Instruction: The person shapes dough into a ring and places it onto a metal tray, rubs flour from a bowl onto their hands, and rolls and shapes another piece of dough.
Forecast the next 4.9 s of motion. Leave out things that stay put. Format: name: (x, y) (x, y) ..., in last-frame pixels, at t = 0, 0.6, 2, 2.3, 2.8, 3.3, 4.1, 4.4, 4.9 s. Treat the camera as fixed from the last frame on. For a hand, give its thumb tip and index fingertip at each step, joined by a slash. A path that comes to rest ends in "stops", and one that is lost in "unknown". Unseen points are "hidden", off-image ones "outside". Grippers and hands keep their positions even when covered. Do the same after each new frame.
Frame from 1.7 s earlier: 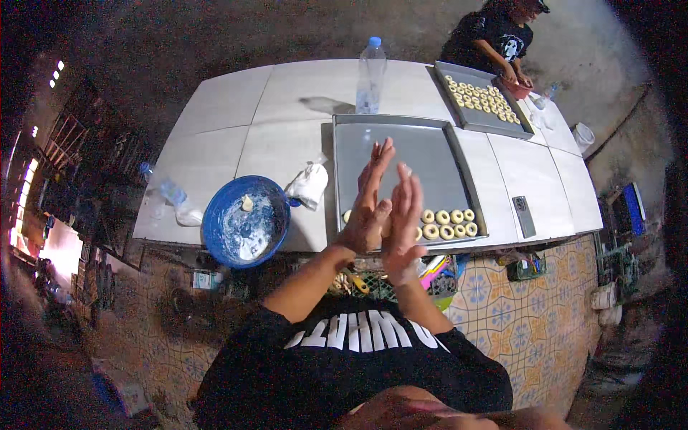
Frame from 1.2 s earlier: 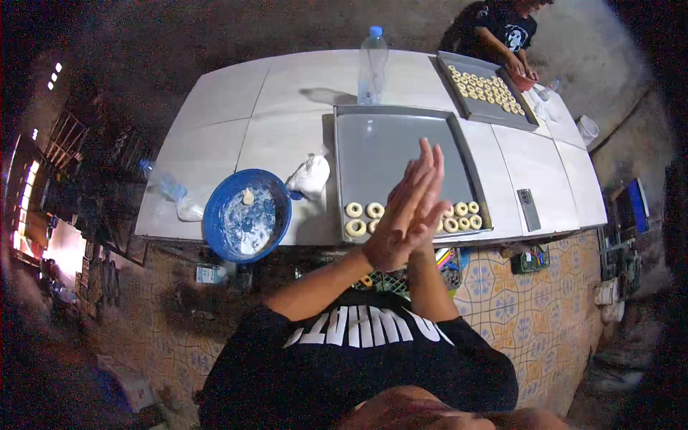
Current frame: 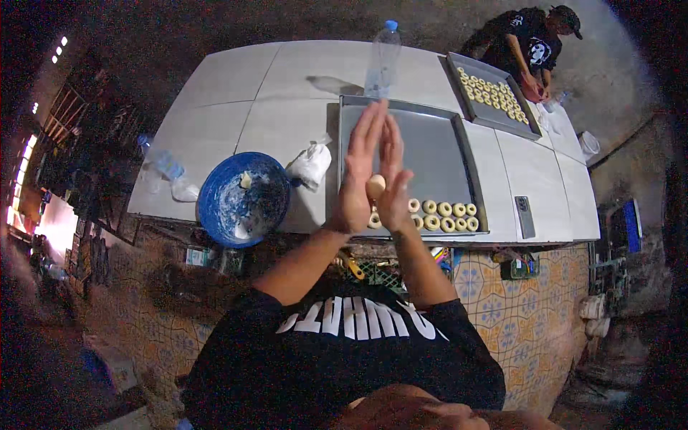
small pale piece of dough: (375, 187) hidden (373, 207) (359, 200) hidden hidden (367, 197) (371, 198) (378, 199)
left hand: (349, 168)/(375, 109) (386, 185)/(388, 118) (370, 188)/(373, 129) (341, 177)/(355, 108) (374, 197)/(371, 145) (389, 208)/(394, 151) (346, 171)/(367, 148) (335, 168)/(349, 135) (364, 172)/(390, 150)
right hand: (424, 181)/(395, 119) (451, 196)/(422, 105) (436, 215)/(404, 134) (362, 192)/(374, 145) (433, 204)/(398, 135) (419, 190)/(410, 139) (401, 175)/(382, 129) (383, 214)/(349, 151) (396, 216)/(400, 139)

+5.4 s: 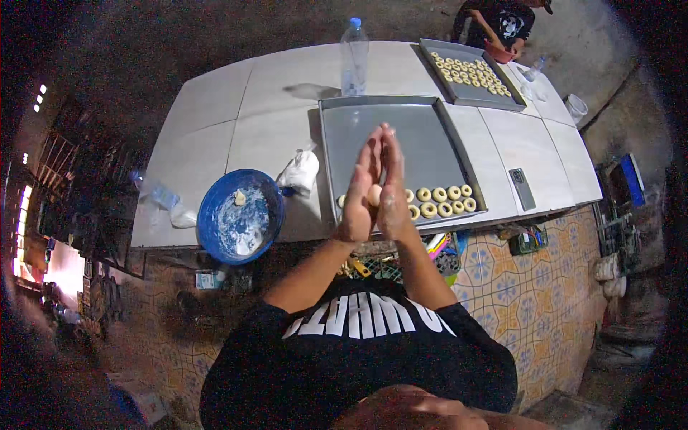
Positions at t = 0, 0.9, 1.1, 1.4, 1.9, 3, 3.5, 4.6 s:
small pale piece of dough: (374, 195) hidden hidden hidden (360, 194) hidden hidden (319, 186)
left hand: (357, 166)/(376, 132) (363, 176)/(380, 148) (354, 146)/(369, 143) (361, 159)/(382, 150) (347, 163)/(368, 129) (362, 167)/(386, 153) (322, 161)/(357, 144) (285, 157)/(320, 135)
right hand: (384, 201)/(384, 133) (349, 211)/(351, 143) unknown

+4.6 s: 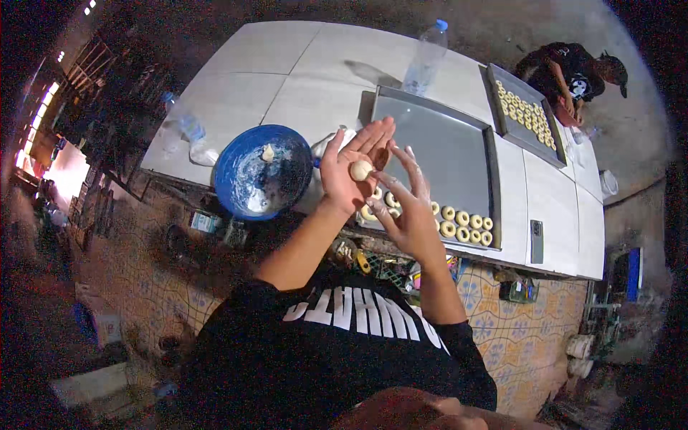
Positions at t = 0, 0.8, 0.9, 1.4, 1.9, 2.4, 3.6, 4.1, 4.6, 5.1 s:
small pale piece of dough: (360, 170) (360, 171) (359, 169) (365, 172) (361, 169) (377, 172) (362, 183) (363, 184) (374, 180) (374, 179)
left hand: (336, 128)/(379, 121) (352, 134)/(379, 129) (350, 132)/(377, 126) (373, 150)/(399, 144) (361, 147)/(387, 137) (367, 138)/(407, 140) (348, 130)/(402, 128) (349, 131)/(402, 131) (355, 132)/(399, 132) (352, 134)/(392, 134)
right hand: (373, 202)/(376, 176) (367, 208)/(371, 179) (366, 209)/(370, 179) (367, 205)/(370, 172) (365, 208)/(371, 178) (376, 194)/(391, 175) (361, 211)/(370, 185) (363, 206)/(369, 189) (370, 198)/(376, 178) (375, 194)/(383, 170)

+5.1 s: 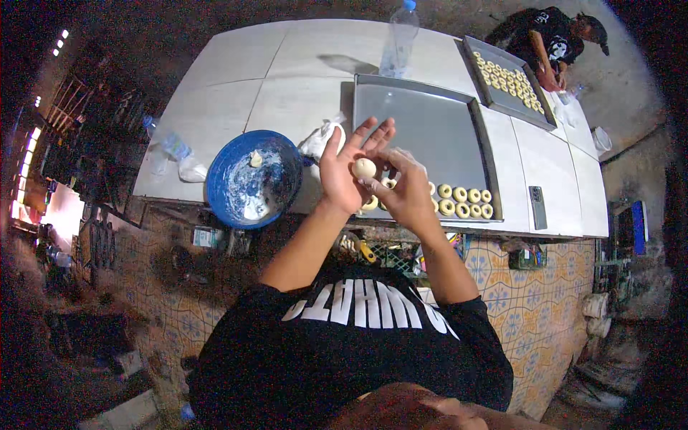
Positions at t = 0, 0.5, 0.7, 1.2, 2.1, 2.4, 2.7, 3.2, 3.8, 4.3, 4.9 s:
left hand: (335, 127)/(375, 121) (330, 124)/(370, 115) (328, 124)/(371, 114) (316, 122)/(367, 109) (320, 123)/(371, 108) (335, 125)/(376, 117) (338, 124)/(380, 115) (329, 122)/(373, 108) (343, 127)/(385, 121) (341, 123)/(384, 116) (352, 120)/(398, 114)
right hand: (367, 183)/(371, 158) (360, 181)/(368, 161) (353, 191)/(363, 166) (351, 200)/(360, 172) (363, 196)/(363, 173) (375, 181)/(367, 166) (383, 186)/(371, 166) (363, 199)/(370, 169) (379, 183)/(369, 167) (381, 186)/(373, 163) (371, 203)/(380, 175)

